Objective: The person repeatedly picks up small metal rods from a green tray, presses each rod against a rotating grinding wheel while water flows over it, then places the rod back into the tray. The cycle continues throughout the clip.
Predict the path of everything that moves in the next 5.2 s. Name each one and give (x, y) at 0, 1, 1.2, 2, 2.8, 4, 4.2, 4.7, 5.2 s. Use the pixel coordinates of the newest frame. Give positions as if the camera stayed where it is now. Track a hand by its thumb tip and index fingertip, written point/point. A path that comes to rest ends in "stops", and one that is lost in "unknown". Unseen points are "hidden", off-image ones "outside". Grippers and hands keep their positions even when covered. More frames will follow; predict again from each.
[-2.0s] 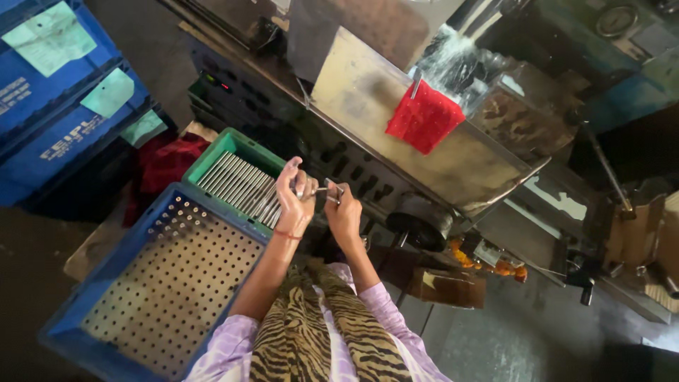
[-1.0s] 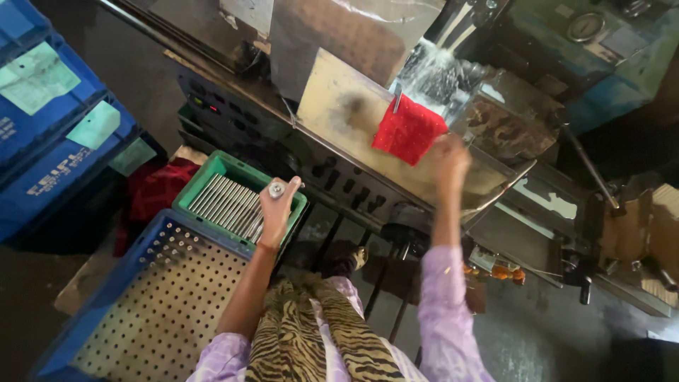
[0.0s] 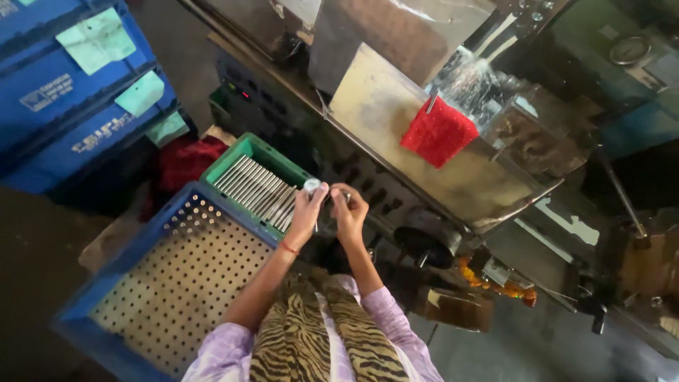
steel rod: (313, 202) (206, 233) (216, 220) hidden hidden hidden hidden hidden hidden
steel rod: hidden hidden hidden (327, 209) (351, 216) (379, 225) (382, 221) (409, 210) (458, 176)
ring clamp with screw handle: (314, 187) (379, 224) (377, 223) (339, 203) (357, 214) (381, 225) (384, 223) (412, 211) (485, 163)
left hand: (325, 185)/(326, 192) (218, 220)/(211, 220) (225, 213)/(215, 216) (329, 210)/(330, 190) (366, 225)/(364, 210) (401, 234)/(393, 231) (401, 231)/(396, 229) (434, 212)/(427, 213) (506, 163)/(503, 164)
right hand: (336, 188)/(337, 183) (393, 236)/(392, 230) (391, 235)/(390, 229) (361, 214)/(358, 209) (384, 231)/(377, 227) (402, 245)/(400, 240) (394, 251)/(395, 261) (428, 241)/(430, 256) (504, 184)/(505, 199)

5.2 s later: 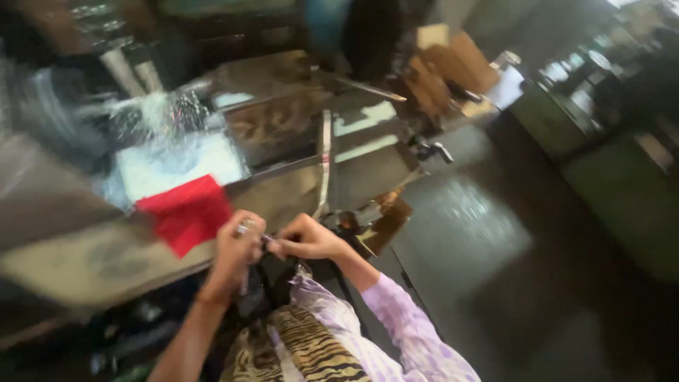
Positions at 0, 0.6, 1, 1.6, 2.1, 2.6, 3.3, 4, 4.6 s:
steel rod: (245, 260) (187, 120) (172, 121) (151, 108) (138, 102) (138, 97) (138, 102) (138, 102) hidden
steel rod: hidden (142, 83) (133, 88) (155, 108) (133, 102) (133, 101) (133, 204) (134, 376) outside
ring clamp with screw handle: (247, 228) (170, 108) (150, 101) (119, 91) (111, 103) (108, 101) (108, 110) (108, 110) hidden
ring clamp with screw handle: hidden (114, 87) (103, 92) hidden hidden hidden (104, 188) (119, 365) outside
small metal snap gauge: (250, 172) (250, 172) (250, 172) (250, 172) (250, 172) (250, 172) (250, 172) (245, 194) (190, 367)
long metal tailstock lever: (369, 88) (358, 83) (355, 86) (356, 84) (353, 83) (361, 85) stops
left hand: (258, 220)/(258, 221) (162, 72)/(161, 78) (139, 76)/(129, 79) (138, 82)/(116, 75) (130, 85)/(99, 91) (116, 81)/(92, 93) (130, 180)/(139, 189) (120, 354)/(128, 352) outside
right hand: (275, 248)/(293, 249) (372, 67)/(379, 69) (375, 73)/(387, 92) (377, 70)/(386, 86) (376, 73)/(384, 87) (391, 84)/(391, 106) (362, 190)/(364, 195) (224, 205)/(222, 206) (173, 381)/(189, 376)

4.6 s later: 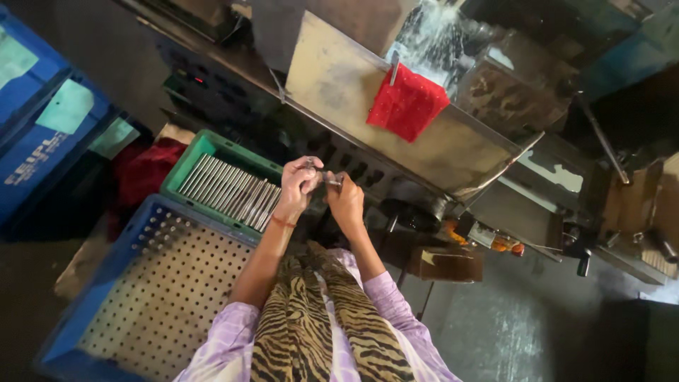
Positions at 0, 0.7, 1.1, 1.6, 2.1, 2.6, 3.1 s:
steel rod: (320, 176) (313, 191) (338, 200) (300, 159) (305, 162) (306, 187) (285, 197)
ring clamp with screw handle: (307, 170) (281, 185) (317, 191) (270, 155) (307, 160) (309, 187) (288, 198)
small metal snap gauge: (334, 180) (340, 196) (343, 201) (473, 141) (475, 128) (477, 116) (477, 116)
left hand: (311, 167)/(318, 161) (280, 164)/(291, 161) (314, 191)/(326, 187) (260, 150)/(274, 146) (318, 163)/(310, 163) (324, 180)/(313, 196) (307, 180)/(296, 200)
right hand: (327, 175)/(333, 183) (339, 192)/(338, 199) (349, 190)/(346, 204) (468, 125)/(459, 132) (442, 125)/(445, 120) (344, 188)/(334, 193) (323, 196)/(316, 189)

